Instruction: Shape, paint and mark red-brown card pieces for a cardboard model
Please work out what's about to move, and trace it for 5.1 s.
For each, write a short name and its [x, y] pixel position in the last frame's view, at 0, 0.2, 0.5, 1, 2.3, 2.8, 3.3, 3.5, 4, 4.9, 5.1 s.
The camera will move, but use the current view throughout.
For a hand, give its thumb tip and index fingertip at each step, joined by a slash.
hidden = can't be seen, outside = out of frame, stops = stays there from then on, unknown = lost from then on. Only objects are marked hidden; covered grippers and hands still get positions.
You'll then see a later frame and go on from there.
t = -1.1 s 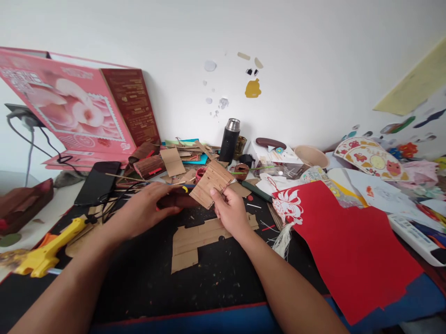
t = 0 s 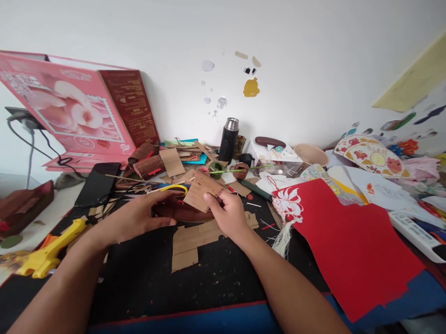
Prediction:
small cardboard piece painted red on one side: [204, 191] [197, 200] [195, 204] [191, 205] [199, 204] [198, 203] [197, 202] [197, 202] [196, 202] [194, 206] [193, 208]
brown cardboard boat hull: [180, 212] [183, 218] [182, 217] [183, 217] [191, 216] [191, 217] [192, 216] [190, 216] [191, 216] [182, 214] [182, 214]
left hand: [177, 218]/[183, 194] [177, 223]/[186, 202] [178, 220]/[187, 201] [180, 220]/[189, 201] [189, 202]/[193, 191] [188, 204]/[189, 192] [188, 204]/[189, 193] [188, 203]/[189, 193] [188, 207]/[188, 193] [189, 216]/[195, 194] [188, 216]/[193, 198]
right hand: [205, 194]/[204, 200] [199, 200]/[202, 210] [198, 204]/[192, 203] [203, 207]/[192, 202] [208, 207]/[197, 199] [204, 207]/[199, 198] [201, 212]/[198, 200] [199, 219]/[196, 202] [195, 214]/[199, 198] [194, 220]/[195, 201] [193, 216]/[193, 203]

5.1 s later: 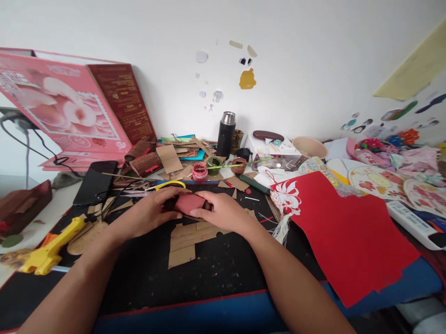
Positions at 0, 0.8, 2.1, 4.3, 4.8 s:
small cardboard piece painted red on one side: [190, 203] [187, 206] [188, 198] [182, 197] [181, 197]
brown cardboard boat hull: [180, 210] [176, 203] [186, 196] [183, 204] [180, 206]
left hand: [186, 211]/[190, 193] [185, 212]/[189, 199] [190, 192]/[189, 182] [190, 194]/[189, 177] [185, 192]/[187, 187]
right hand: [191, 211]/[191, 198] [194, 200]/[194, 206] [190, 203]/[195, 201] [192, 195]/[191, 195] [193, 190]/[198, 194]

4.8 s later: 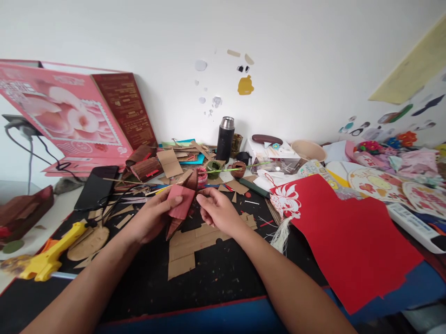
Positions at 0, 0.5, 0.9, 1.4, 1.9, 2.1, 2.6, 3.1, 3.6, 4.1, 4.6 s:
small cardboard piece painted red on one side: [181, 201] [184, 211] [187, 207] [186, 213] [184, 219] [183, 223] [189, 224] [192, 223] [192, 219] [189, 213] [186, 209]
brown cardboard boat hull: [180, 211] [178, 225] [184, 219] [187, 222] [189, 229] [190, 230] [194, 233] [196, 233] [197, 231] [191, 223] [188, 219]
left hand: [185, 196]/[187, 192] [185, 202]/[188, 196] [187, 210]/[192, 186] [194, 217]/[196, 195] [184, 245]/[193, 196] [186, 244]/[194, 200] [194, 246]/[200, 203] [196, 241]/[205, 203] [198, 239]/[204, 196] [180, 222]/[190, 192] [189, 215]/[191, 193]
right hand: [194, 194]/[198, 199] [200, 188]/[203, 198] [200, 188]/[205, 197] [197, 191]/[201, 199] [198, 190]/[201, 199] [195, 193]/[200, 202] [193, 194]/[200, 205] [196, 192]/[202, 204] [200, 189]/[205, 202] stops

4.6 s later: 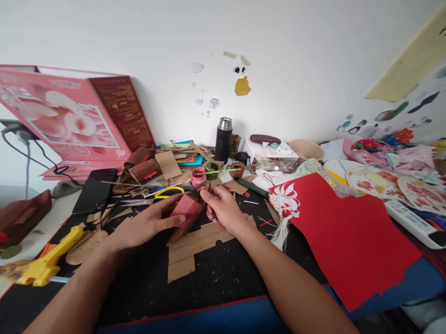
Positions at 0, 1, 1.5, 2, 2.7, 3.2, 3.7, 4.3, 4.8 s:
small cardboard piece painted red on one side: [186, 211] [187, 213] [187, 213] [185, 211] [183, 220] [178, 202] [184, 203] [188, 216] [188, 210]
brown cardboard boat hull: [187, 221] [190, 222] [190, 222] [185, 223] [182, 232] [181, 215] [189, 216] [181, 232] [172, 221]
left hand: [188, 216]/[190, 195] [190, 207]/[193, 197] [190, 207]/[195, 199] [173, 192]/[189, 192] [188, 208]/[198, 206] [182, 193]/[185, 183] [186, 194]/[180, 175] [193, 206]/[194, 188] [184, 199]/[186, 187]
right hand: [200, 190]/[204, 199] [199, 191]/[202, 198] [199, 191]/[202, 199] [200, 191]/[203, 200] [196, 193]/[194, 203] [204, 187]/[203, 193] [193, 203]/[195, 197] [193, 202]/[192, 202] [194, 199]/[197, 205]

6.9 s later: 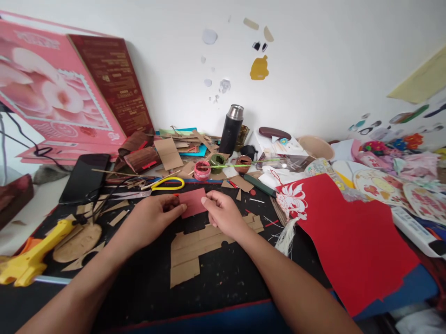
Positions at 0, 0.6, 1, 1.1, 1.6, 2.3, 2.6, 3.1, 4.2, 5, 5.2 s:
small cardboard piece painted red on one side: [192, 202] [192, 204] [191, 207] [191, 207] [192, 207] [190, 201] [189, 202] [184, 195] [191, 198] stops
left hand: [189, 204]/[178, 216] [192, 204]/[176, 220] [187, 206]/[171, 220] [186, 206]/[171, 219] [188, 204]/[175, 218] [187, 202]/[177, 213] [188, 210]/[176, 219] [181, 195]/[173, 205] [184, 200]/[178, 212] stops

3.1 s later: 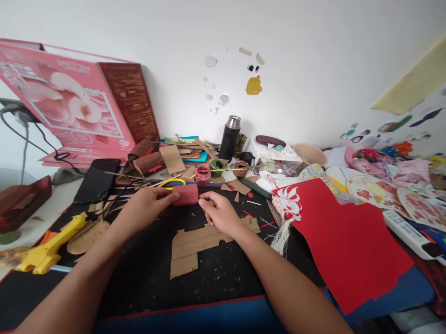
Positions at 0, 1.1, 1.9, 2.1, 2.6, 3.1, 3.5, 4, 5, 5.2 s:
small cardboard piece painted red on one side: [185, 195] [192, 198] [193, 198] [193, 199] [193, 198] [192, 198] [191, 199] [192, 190] [190, 206] [194, 197]
brown cardboard boat hull: hidden hidden hidden hidden hidden [172, 200] [174, 199] [175, 194] [181, 218] [182, 200]
left hand: [183, 194]/[175, 205] [185, 199]/[179, 212] [188, 199]/[180, 211] [186, 199]/[181, 210] [188, 198]/[181, 209] [178, 187]/[174, 180] [181, 209]/[185, 186] [179, 200]/[183, 177] [193, 195]/[198, 198] [191, 190]/[194, 186]
right hand: [198, 200]/[197, 201] [198, 201]/[204, 207] [199, 201]/[203, 208] [199, 202]/[204, 208] [199, 202]/[202, 207] [201, 204]/[204, 210] [199, 207]/[204, 213] [200, 196]/[201, 199] [199, 195]/[196, 199] [199, 193]/[197, 190]

